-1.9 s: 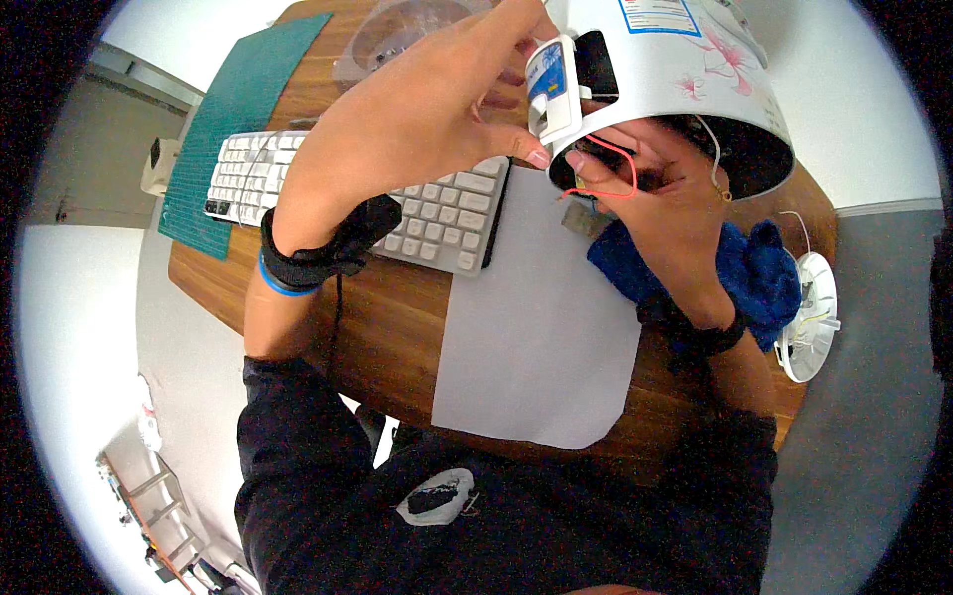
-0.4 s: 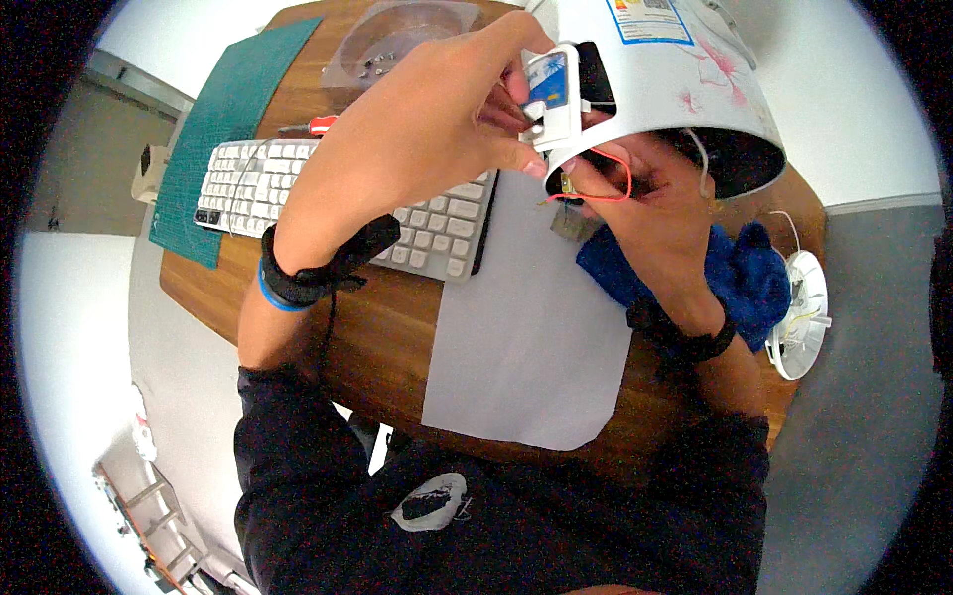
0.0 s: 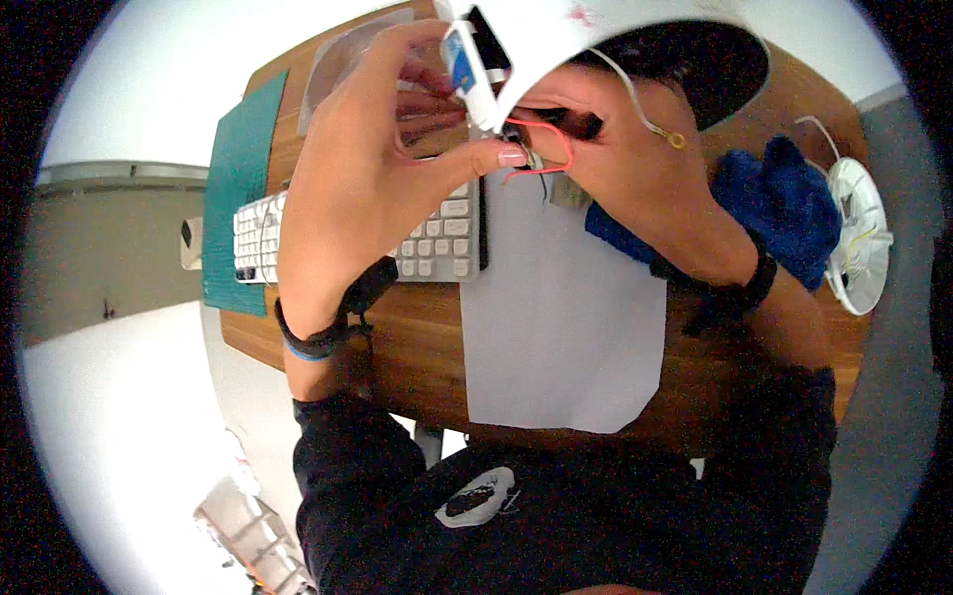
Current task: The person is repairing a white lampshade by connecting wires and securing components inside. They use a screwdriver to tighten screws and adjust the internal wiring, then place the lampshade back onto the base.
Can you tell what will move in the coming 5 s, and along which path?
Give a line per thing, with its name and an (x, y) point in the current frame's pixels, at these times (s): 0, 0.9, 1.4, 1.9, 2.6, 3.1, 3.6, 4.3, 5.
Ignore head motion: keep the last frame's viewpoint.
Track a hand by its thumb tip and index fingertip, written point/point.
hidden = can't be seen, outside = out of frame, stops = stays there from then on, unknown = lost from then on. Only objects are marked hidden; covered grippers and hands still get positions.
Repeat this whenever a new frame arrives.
white floral cylindrical housing: (610, 45) (646, 88) (658, 120) (656, 122) (497, 13) (498, 10) (488, 21) (507, 48) (615, 36)
white and blue control panel: (466, 74) (429, 34) (419, 71) (422, 68) (423, 57) (423, 50) (421, 62) (440, 64) (467, 61)
left hand: (504, 153)/(463, 18) (466, 127)/(414, 29) (455, 142)/(417, 54) (448, 131)/(424, 58) (449, 108)/(431, 45) (428, 88)/(421, 51) (429, 104)/(421, 65) (444, 118)/(436, 35) (475, 119)/(478, 38)
right hand: (512, 131)/(511, 92) (497, 120)/(507, 118) (492, 125)/(503, 110) (491, 89)/(506, 93) (514, 87)/(530, 103) (505, 84)/(522, 79) (493, 90)/(511, 76) (521, 95)/(535, 108) (503, 92)/(495, 62)

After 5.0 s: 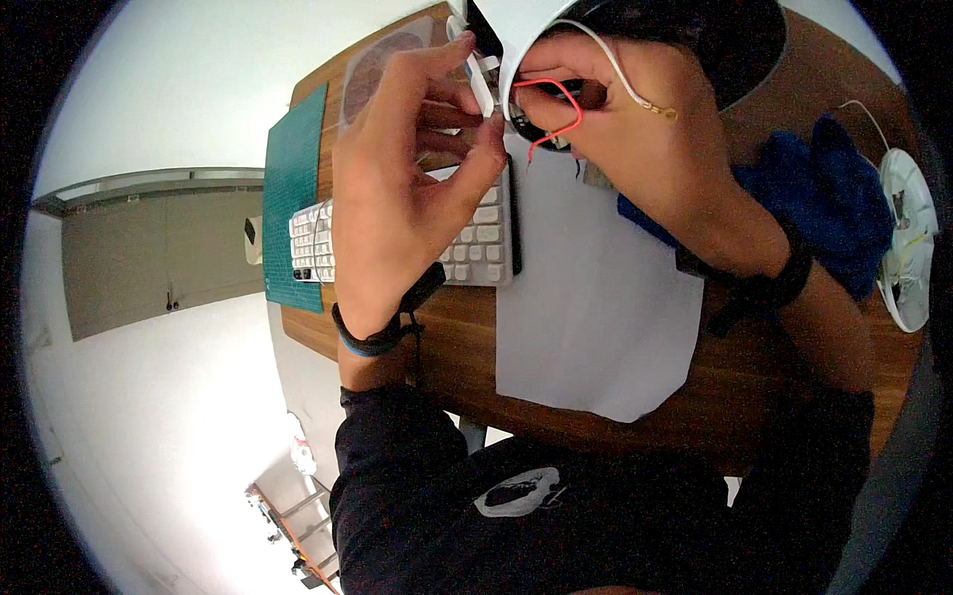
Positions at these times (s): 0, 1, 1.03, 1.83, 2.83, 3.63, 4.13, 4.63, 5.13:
white floral cylindrical housing: (625, 24) (632, 21) (633, 21) (621, 31) (622, 31) (619, 5) stops
white and blue control panel: (474, 71) (470, 61) (469, 61) (454, 66) (447, 61) (451, 51) (456, 51) (451, 53) (446, 50)
left hand: (493, 128)/(479, 47) (509, 118)/(468, 32) (509, 116)/(466, 32) (499, 94)/(446, 27) (488, 97)/(459, 42) (501, 88)/(444, 38) (498, 92)/(453, 45) (490, 95)/(448, 47) (490, 90)/(448, 49)
right hand: (516, 98)/(505, 68) (536, 95)/(508, 62) (535, 96)/(507, 63) (524, 129)/(495, 74) (527, 117)/(500, 76) (511, 88)/(494, 54) (510, 85)/(507, 58) (504, 79)/(497, 54) (494, 77)/(498, 53)

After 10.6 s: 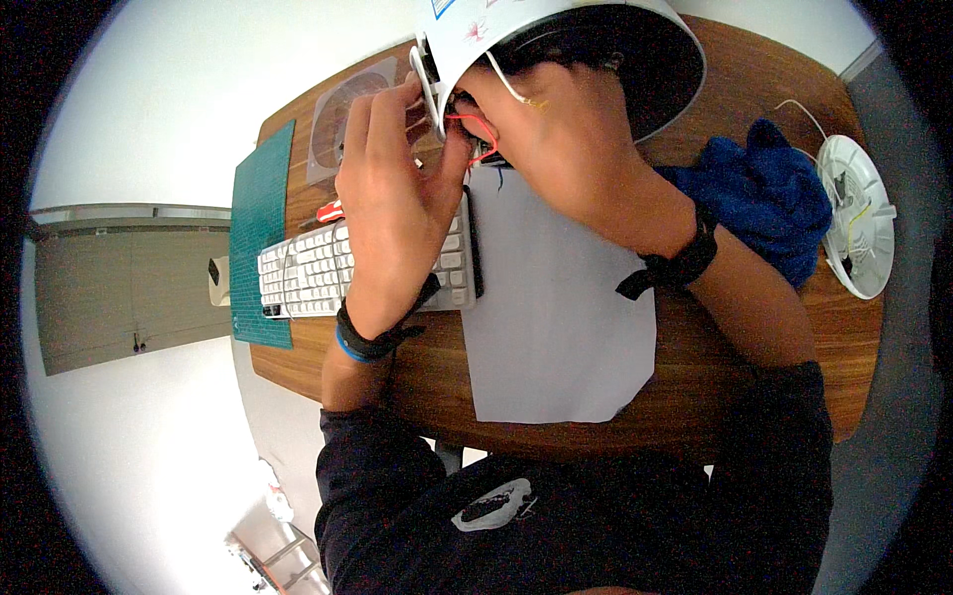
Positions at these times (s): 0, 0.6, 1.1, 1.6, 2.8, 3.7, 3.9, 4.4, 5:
right hand: (466, 106)/(459, 79) (475, 111)/(462, 90) (472, 107)/(454, 77) (462, 118)/(458, 94) (467, 111)/(465, 90) (468, 121)/(459, 101) (466, 114)/(461, 92) stops

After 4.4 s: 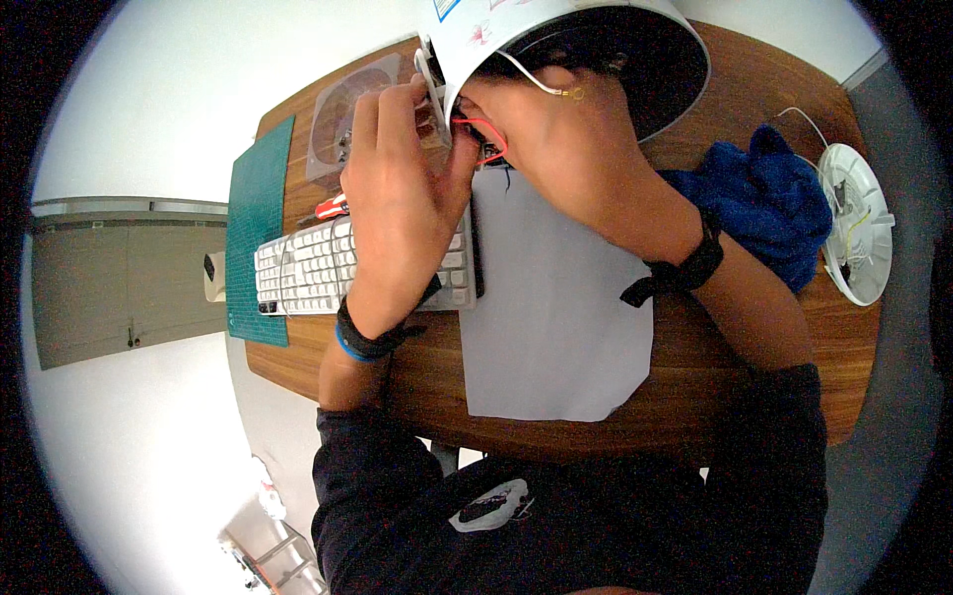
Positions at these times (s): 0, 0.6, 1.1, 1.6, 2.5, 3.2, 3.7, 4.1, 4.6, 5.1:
white floral cylindrical housing: (563, 45) (564, 44) (563, 43) (563, 43) (566, 39) (571, 43) (575, 40) (575, 31) (573, 23) (582, 39)
white and blue control panel: (429, 85) (428, 84) (427, 83) (426, 84) (429, 83) (432, 72) (428, 67) (440, 65) (459, 77) (446, 78)
left hand: (460, 131)/(428, 87) (460, 129)/(428, 84) (459, 128)/(427, 81) (458, 127)/(427, 81) (467, 133)/(426, 72) (438, 123)/(412, 36) (429, 104)/(405, 49) (451, 118)/(423, 61) (492, 147)/(442, 55) (476, 145)/(434, 61)
right hand: (473, 109)/(462, 90) (469, 111)/(461, 88) (465, 109)/(462, 87) (468, 105)/(468, 84) (471, 106)/(465, 83) (490, 123)/(468, 94) (495, 121)/(472, 96) (497, 118)/(489, 101) (517, 127)/(519, 101) (542, 158)/(514, 105)

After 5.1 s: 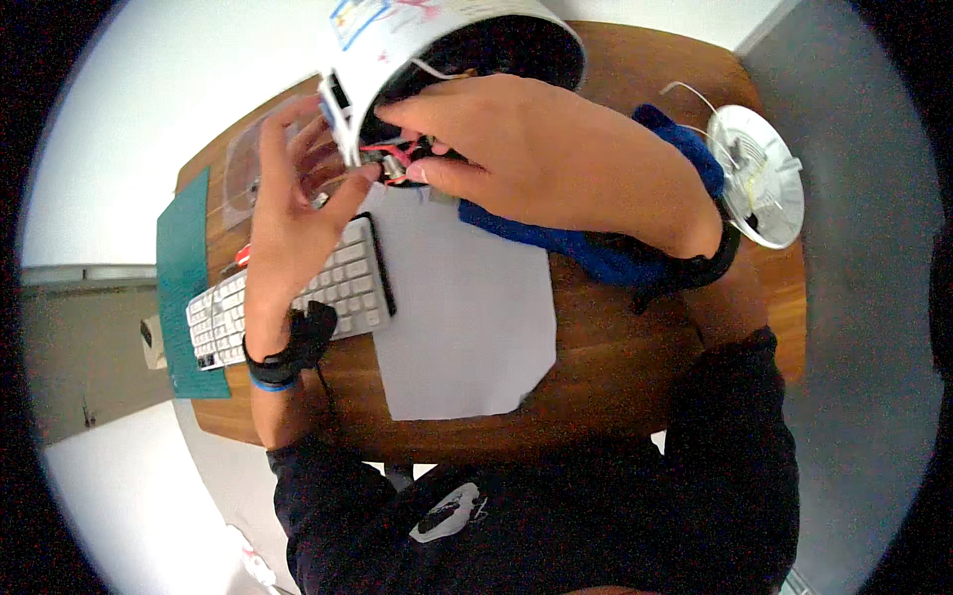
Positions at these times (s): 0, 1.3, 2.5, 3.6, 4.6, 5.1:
white floral cylindrical housing: (453, 59) (444, 91) (440, 81) (440, 81) (428, 89) (429, 89)
white and blue control panel: (335, 116) (319, 117) (317, 123) stops
blue cloth: (610, 250) (606, 199) (644, 169) (666, 146) stops
red and white screwdriver: (243, 256) hidden (275, 234) (444, 215) (474, 116) (464, 127)
left hand: (368, 174)/(325, 101) (337, 164)/(315, 90) (270, 239)/(273, 206) (422, 237)/(404, 182) (336, 150)/(306, 101) (343, 155)/(316, 108)
right hand: (420, 174)/(392, 131) (611, 250)/(563, 209) (640, 250)/(585, 209) (470, 244)/(446, 179) (505, 158)/(504, 96) (505, 159)/(499, 112)

